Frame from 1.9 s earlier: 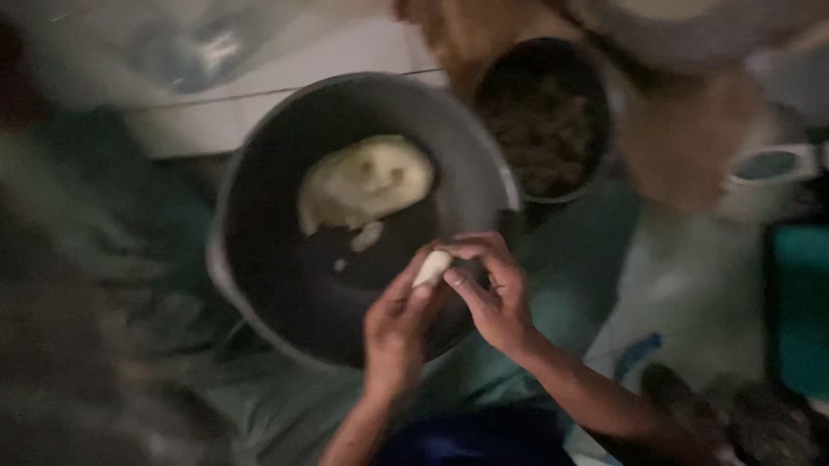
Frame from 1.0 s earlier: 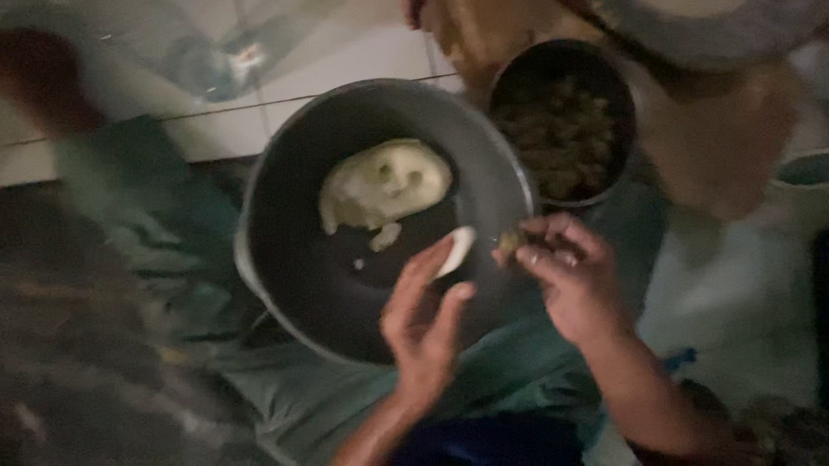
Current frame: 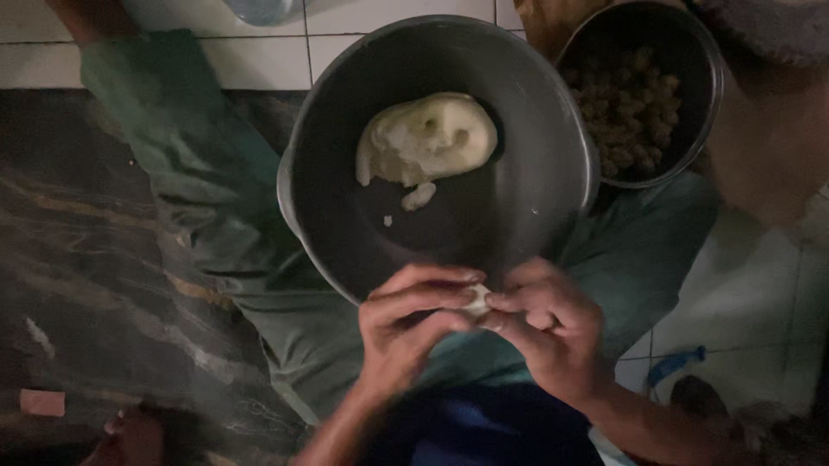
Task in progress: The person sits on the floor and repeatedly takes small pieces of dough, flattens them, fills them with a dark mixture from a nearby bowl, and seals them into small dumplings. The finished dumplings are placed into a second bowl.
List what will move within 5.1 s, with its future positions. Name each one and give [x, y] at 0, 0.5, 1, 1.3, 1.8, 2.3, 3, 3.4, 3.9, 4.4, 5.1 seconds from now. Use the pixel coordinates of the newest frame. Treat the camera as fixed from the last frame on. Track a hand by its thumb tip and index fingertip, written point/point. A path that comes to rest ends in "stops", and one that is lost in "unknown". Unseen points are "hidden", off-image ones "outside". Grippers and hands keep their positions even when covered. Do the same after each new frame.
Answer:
small white dough piece: [477, 300] [476, 286] [676, 80] hidden hidden hidden hidden hidden hidden hidden hidden
small white dough piece: [418, 197] [418, 197] [418, 197] [410, 201] [432, 241] [413, 254] [475, 254] [457, 264] [458, 267] [513, 258] [477, 308]
tiny dough scrap: hidden hidden hidden hidden hidden [459, 223] [434, 219] stops
left hand: [464, 319]/[463, 292] [469, 302]/[475, 280] [365, 260]/[335, 210] [354, 237]/[331, 208] [415, 248]/[411, 219] [401, 243]/[424, 241] [434, 249]/[455, 223] [459, 270]/[463, 250] [467, 271]/[465, 261] [509, 284]/[497, 249] [460, 327]/[467, 294]
right hand: [488, 320]/[495, 297] [488, 313]/[498, 290] [590, 184]/[546, 147] [437, 203]/[415, 195] [439, 260]/[436, 227] [455, 261]/[449, 238] [470, 276]/[474, 253] [648, 147]/[669, 120] [630, 184]/[635, 171] [522, 264]/[514, 247] [488, 322]/[497, 301]

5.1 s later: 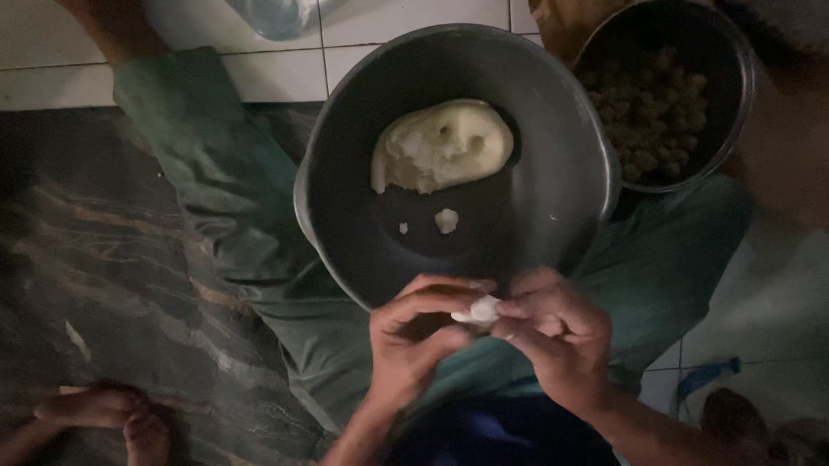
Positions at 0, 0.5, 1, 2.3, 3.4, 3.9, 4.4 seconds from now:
small white dough piece: [479, 311] [471, 301] [675, 79] hidden hidden hidden hidden
small white dough piece: hidden hidden hidden hidden [385, 214] [468, 223] [457, 253]
left hand: [461, 329]/[469, 297] [474, 312]/[476, 280] [363, 255]/[341, 207] [446, 250]/[425, 194] [387, 219]/[380, 196] [452, 234]/[462, 214] [465, 255]/[460, 241]
right hand: [492, 325]/[502, 304] [491, 334]/[499, 300] [565, 197]/[531, 169] [456, 306]/[458, 200] [401, 251]/[387, 242] [532, 216]/[533, 204] [640, 132]/[660, 110]

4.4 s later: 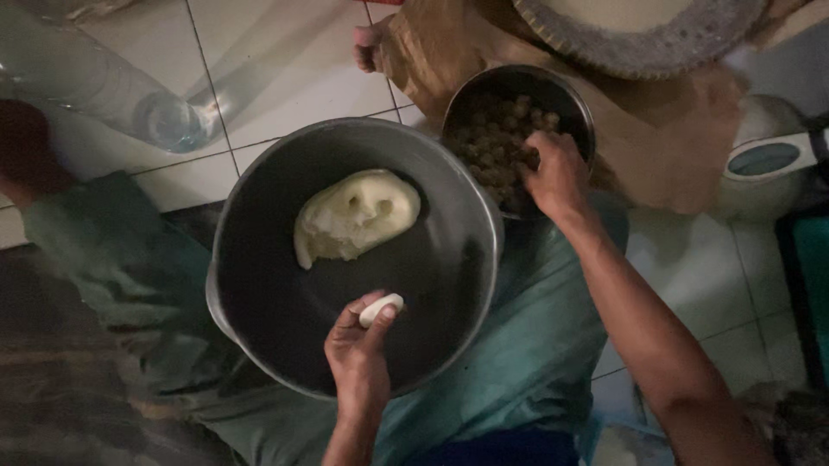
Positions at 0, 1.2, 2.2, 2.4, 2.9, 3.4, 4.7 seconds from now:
small white dough piece: [381, 308] [415, 326] [396, 362] [389, 360] [437, 246] hidden hidden
brown filling lump: hidden [417, 323] [402, 368] hidden hidden hidden hidden
left hand: [388, 309]/[383, 296] [437, 370]/[403, 308] [369, 376]/[386, 332] [378, 367]/[386, 344] [298, 349]/[321, 296] [309, 325]/[296, 305] [347, 293]/[357, 260]
right hand: [522, 167]/[531, 148] [435, 352]/[432, 318] [412, 379]/[413, 336] [408, 378]/[406, 345] [445, 257]/[422, 242] [402, 218]/[392, 215] [377, 299]/[365, 253]

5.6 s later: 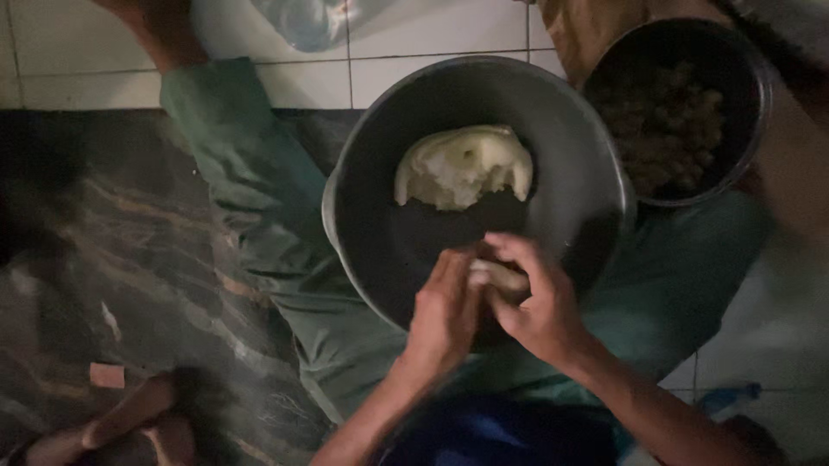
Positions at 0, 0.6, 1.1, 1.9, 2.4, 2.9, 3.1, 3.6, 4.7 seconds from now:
small white dough piece: [497, 274] [503, 260] [507, 249] [475, 274] [566, 207] [506, 280] [501, 314] [506, 314] [465, 278]
brown filling lump: hidden hidden hidden hidden hidden [511, 275] [497, 310] [507, 318] hidden
left hand: [473, 279]/[477, 259] [464, 279]/[473, 238] [490, 251]/[503, 226] [487, 276]/[484, 268] [564, 238]/[573, 213] [517, 310]/[497, 253] [506, 344]/[502, 271] [483, 319]/[492, 310] [455, 286]/[466, 253]
right hand: [485, 286]/[488, 247] [474, 264]/[464, 208] [513, 245]/[516, 224] [661, 113]/[665, 92] [587, 235]/[575, 220] [521, 308]/[528, 279] [516, 339]/[520, 324] [513, 334]/[522, 307] [465, 315]/[473, 278]

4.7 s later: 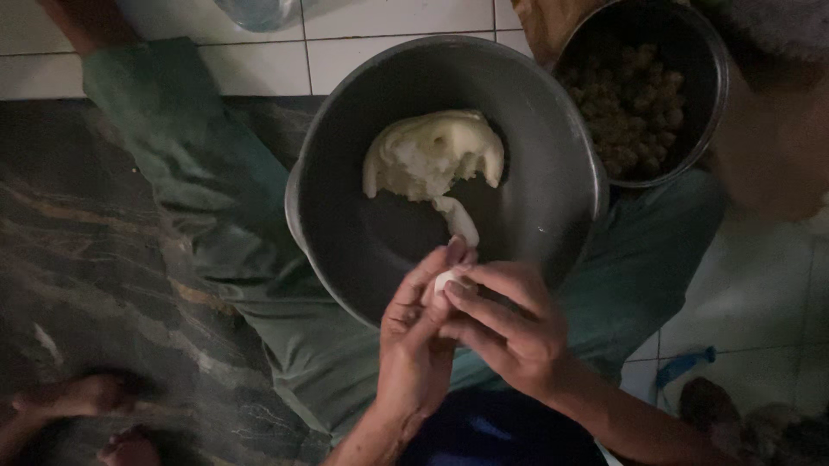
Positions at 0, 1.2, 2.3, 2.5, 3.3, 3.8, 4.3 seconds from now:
small white dough piece: [457, 220] [441, 246] [430, 301] [477, 249] [471, 259] [443, 264] [457, 249]
left hand: [438, 292]/[449, 256] [427, 261]/[416, 223] [345, 238]/[362, 211] [455, 257]/[476, 254] [413, 242]/[438, 213] [442, 265]/[445, 250] [466, 258]/[464, 241]
right hand: [451, 322]/[459, 285] [453, 258]/[452, 230] [428, 300]/[419, 255] [481, 268]/[484, 250] [461, 283]/[463, 258] [667, 69]/[662, 41] [636, 134]/[651, 110]

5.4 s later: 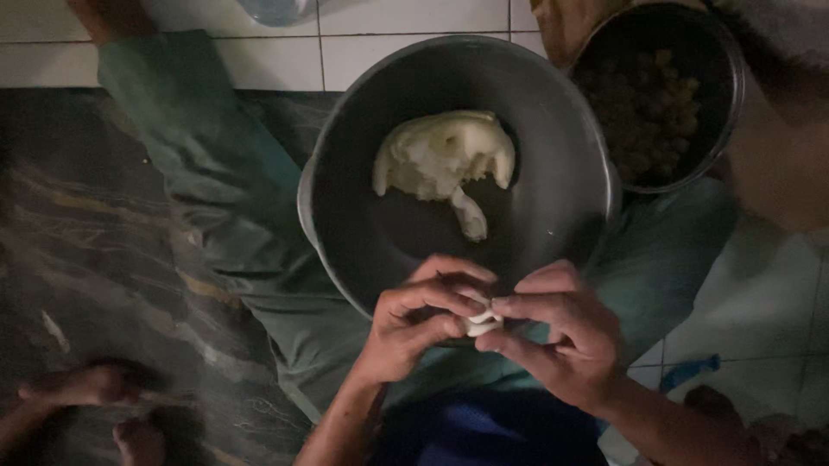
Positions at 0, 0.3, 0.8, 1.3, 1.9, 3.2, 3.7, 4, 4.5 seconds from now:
small white dough piece: [483, 321] [470, 309] [467, 290] hidden hidden hidden hidden hidden hidden
small white dough piece: [469, 215] [469, 215] [469, 215] [469, 215] [462, 250] [483, 241] [443, 267] [450, 271] [508, 224]
brown filling lump: [511, 264] [463, 313] hidden hidden hidden hidden hidden hidden hidden
left hand: [463, 329]/[475, 310] [447, 314]/[437, 263] [462, 303]/[467, 280] [377, 248]/[341, 203] [442, 268]/[431, 225] [460, 254]/[475, 225] [449, 268]/[453, 252] [458, 274]/[461, 264] [509, 256]/[518, 220]
right hand: [487, 342]/[505, 302] [502, 329]/[501, 298] [476, 318]/[486, 286] [519, 181]/[511, 163] [457, 264]/[460, 235] [505, 239]/[509, 218] [635, 117]/[638, 77] [643, 105]/[650, 80] [556, 239]/[546, 220]

